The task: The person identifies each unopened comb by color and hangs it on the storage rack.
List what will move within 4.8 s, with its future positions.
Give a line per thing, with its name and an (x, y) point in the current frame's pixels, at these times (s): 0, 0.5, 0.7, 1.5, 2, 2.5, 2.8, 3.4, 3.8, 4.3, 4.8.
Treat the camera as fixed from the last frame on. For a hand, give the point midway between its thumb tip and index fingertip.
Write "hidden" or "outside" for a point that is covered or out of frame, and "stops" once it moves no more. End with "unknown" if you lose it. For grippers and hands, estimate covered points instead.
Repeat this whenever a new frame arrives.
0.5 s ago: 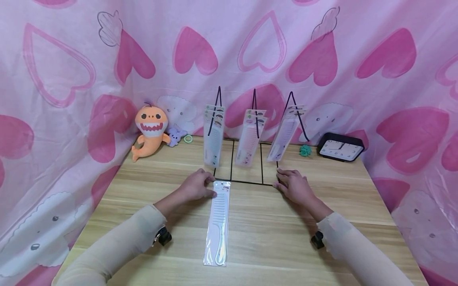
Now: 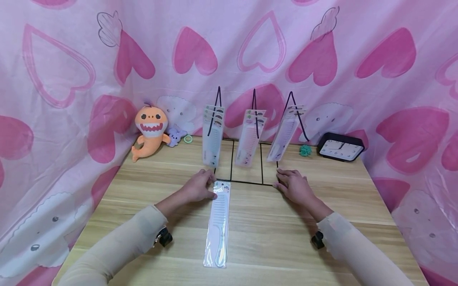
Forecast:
packaged light blue comb: (218, 222) (218, 223) (219, 223) (221, 216) (222, 198) (214, 182) (210, 175) (211, 170) (210, 160) (211, 152) (211, 150)
left hand: (216, 190) (217, 191) (218, 189) (221, 180) (219, 164) (205, 150) (199, 142) (201, 138) (202, 133) (203, 129) (201, 127)

